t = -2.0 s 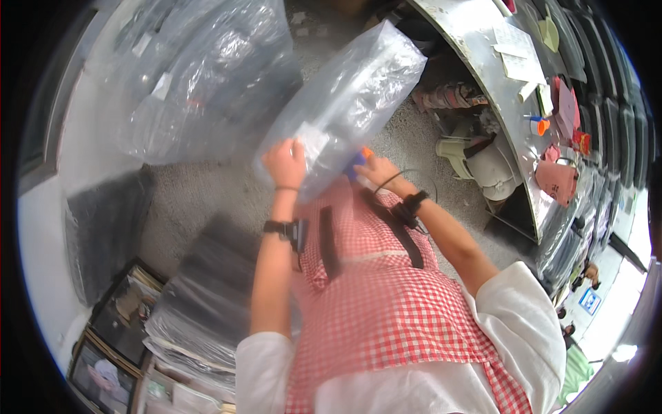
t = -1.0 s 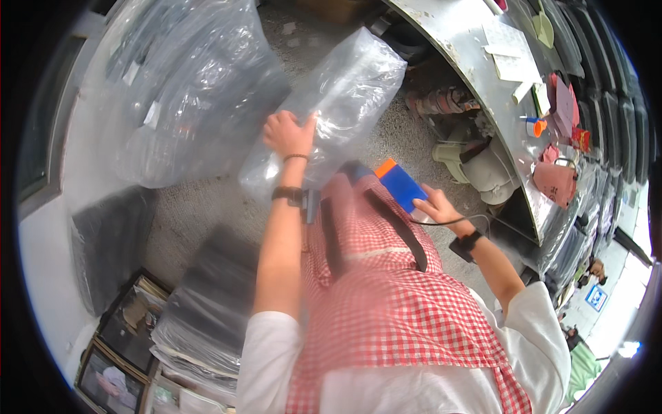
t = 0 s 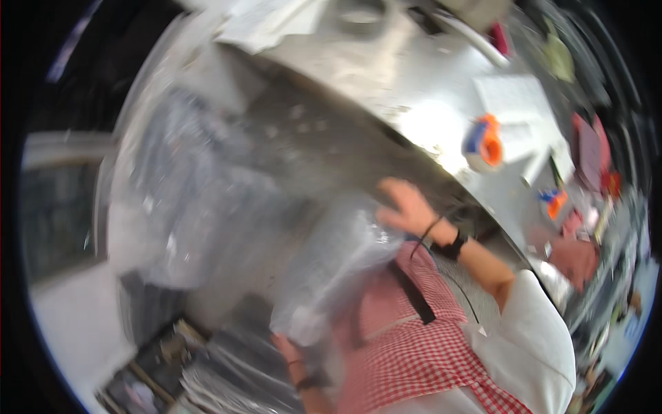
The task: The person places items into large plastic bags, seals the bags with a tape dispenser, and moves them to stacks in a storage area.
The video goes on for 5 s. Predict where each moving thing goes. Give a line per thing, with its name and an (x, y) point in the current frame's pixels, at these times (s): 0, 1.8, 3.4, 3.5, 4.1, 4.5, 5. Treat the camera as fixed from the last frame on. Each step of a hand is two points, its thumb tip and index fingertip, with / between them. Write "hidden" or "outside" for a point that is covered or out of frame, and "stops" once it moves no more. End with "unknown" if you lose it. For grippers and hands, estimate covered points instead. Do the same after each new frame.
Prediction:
clear plastic bag of dark items: (212, 230) (212, 230) (313, 252) (315, 252) (310, 268) (305, 276) (304, 277)
right hand: (386, 207)/(389, 180) (98, 89)/(108, 56) (375, 241)/(375, 221) (374, 237)/(372, 216) (357, 240)/(356, 235) (348, 319)/(335, 313) (363, 313)/(359, 313)

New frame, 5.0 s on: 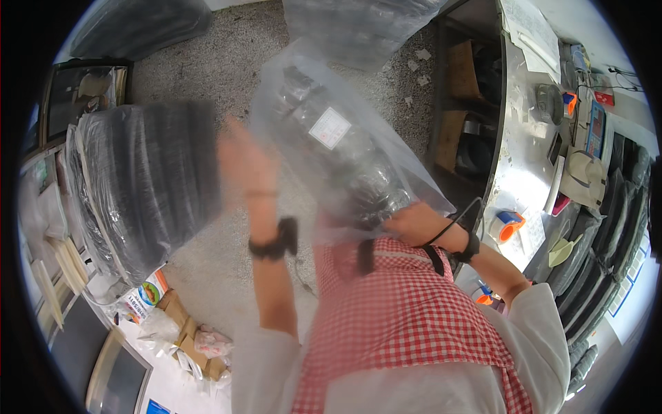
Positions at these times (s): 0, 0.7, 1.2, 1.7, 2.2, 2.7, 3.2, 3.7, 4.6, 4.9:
clear plastic bag of dark items: (341, 147) (336, 145) (347, 146) (346, 140) (336, 142) (321, 116) (341, 133) (331, 123) (331, 81) (339, 82)
blue and orange tape dispenser: (506, 226) (506, 226) (512, 220) (509, 220) (315, 57) (293, 94) (292, 94) (309, 55) (385, 104) (435, 215)
left hand: (263, 141)/(229, 116) (333, 122)/(337, 114) (328, 104)/(323, 98) (319, 106)/(322, 102) (338, 125)/(336, 114) (267, 42)/(278, 51) (276, 61)/(273, 64) (323, 167)/(310, 157) (366, 116)/(363, 115) (352, 101)/(346, 112)
right hand: (400, 231)/(396, 227) (378, 157)/(375, 146) (517, 220)/(520, 227) (521, 223)/(516, 214) (335, 75)/(331, 70) (297, 117)/(301, 93) (289, 106)/(299, 96) (311, 49)/(312, 62) (395, 121)/(384, 111) (437, 231)/(437, 220)

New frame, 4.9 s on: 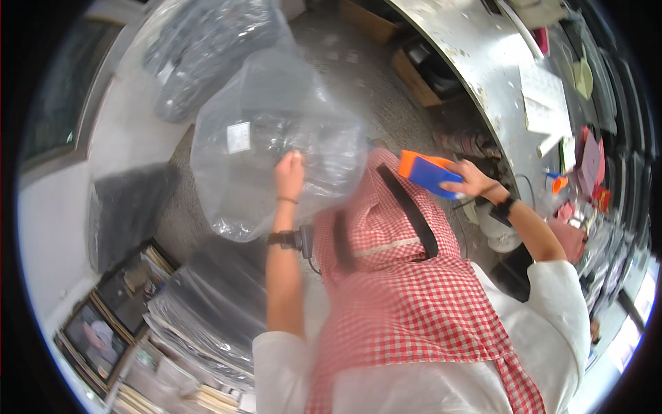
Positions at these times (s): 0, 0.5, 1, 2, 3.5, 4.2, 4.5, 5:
clear plastic bag of dark items: (277, 145) (303, 136) (341, 122) (369, 151) (383, 159) (370, 169) (370, 173) (377, 171)
blue and orange tape dispenser: (431, 175) (395, 138) (513, 86) stops
left hand: (295, 152)/(301, 162) (313, 154)/(305, 140) (356, 119)/(346, 111) (367, 256)/(360, 255) (388, 169)/(387, 165) (326, 218)/(320, 215) (337, 231)/(337, 227) (347, 240)/(349, 239)
right hand: (443, 188)/(442, 174) (382, 146)/(389, 130) (503, 87)/(514, 91) (460, 170)/(457, 160) (422, 143)/(415, 142) (439, 145)/(430, 146) (448, 161)/(440, 162) (444, 167)/(441, 168)

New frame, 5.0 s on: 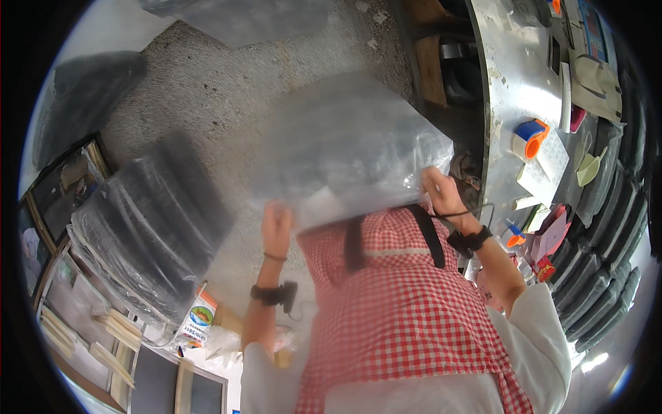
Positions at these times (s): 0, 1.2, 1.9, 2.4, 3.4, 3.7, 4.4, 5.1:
clear plastic bag of dark items: (352, 150) (340, 121) (344, 121) (339, 118) (367, 113) (360, 130) (332, 120) (323, 104)
blue and orange tape dispenser: (530, 139) (530, 139) (530, 139) (530, 139) (527, 132) (508, 138) (414, 187) (396, 197)
left hand: (287, 212)/(289, 212) (272, 143)/(268, 147) (321, 135)/(312, 142) (332, 151)/(327, 151) (362, 113)/(352, 120) (380, 135)/(369, 141) (375, 104)/(359, 106) (288, 129)/(284, 111)
right hand: (427, 181)/(423, 180) (338, 144)/(332, 123) (412, 123)/(415, 114) (381, 124)/(390, 124) (530, 148)/(529, 148) (538, 150)/(518, 146) (424, 216)/(425, 191) (407, 208)/(411, 197)

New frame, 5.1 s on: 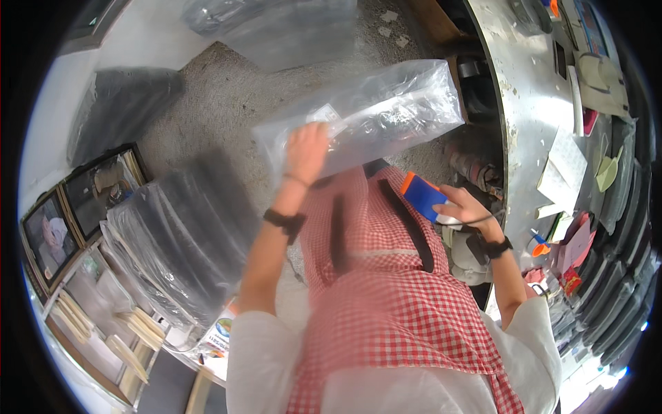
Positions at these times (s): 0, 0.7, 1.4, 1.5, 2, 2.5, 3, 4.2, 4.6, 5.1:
clear plastic bag of dark items: (362, 119) (352, 121) (349, 139) (348, 126) (361, 127) (325, 100) (351, 105) (364, 116) (407, 81) outside
blue and orange tape dispenser: (426, 199) (292, 115) (315, 132) (309, 156) (292, 122) (375, 215) (384, 143) (539, 136) stops
left hand: (333, 141)/(329, 125) (305, 135)/(300, 140) (327, 166)/(323, 171) (314, 152)/(311, 158) (330, 162)/(323, 168) (283, 115)/(280, 122) (296, 130)/(287, 140) (296, 190)/(292, 189) (290, 98)/(288, 103) unknown
right hand: (436, 208)/(439, 200) (286, 100)/(297, 108) (303, 119)/(320, 120) (313, 143)/(325, 143) (278, 111)/(299, 118) (378, 231)/(387, 219) (378, 148)/(397, 133) (423, 67)/(428, 54) (509, 117)/(500, 106) (573, 153)/(556, 122)

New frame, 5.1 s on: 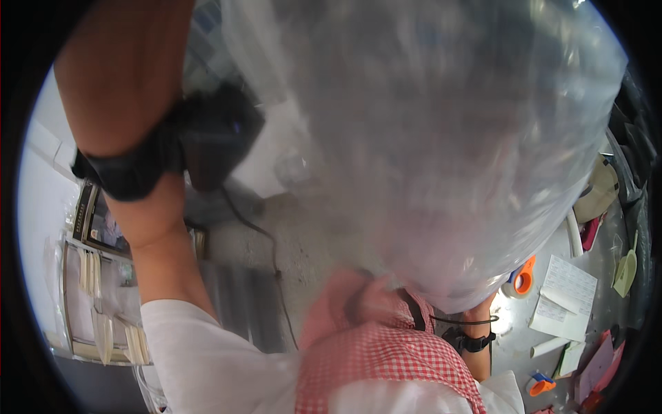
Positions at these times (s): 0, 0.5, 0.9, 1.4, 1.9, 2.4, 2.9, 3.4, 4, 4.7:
clear plastic bag of dark items: (434, 145) (332, 36) hidden hidden hidden hidden hidden hidden hidden hidden
clear plastic bag of dark items: (319, 201) (319, 201) (330, 164) (327, 198) (345, 240) (354, 277) (349, 279) (361, 282) (386, 277) (353, 296)
right hand: (498, 270)/(479, 251) (373, 76)/(378, 74) (361, 124)/(368, 110) (372, 148)/(377, 144) (390, 228)/(397, 230) (392, 311)/(397, 316) (395, 328)/(403, 337) (409, 249)/(413, 250) (327, 242)/(326, 231) (506, 255)/(511, 262)

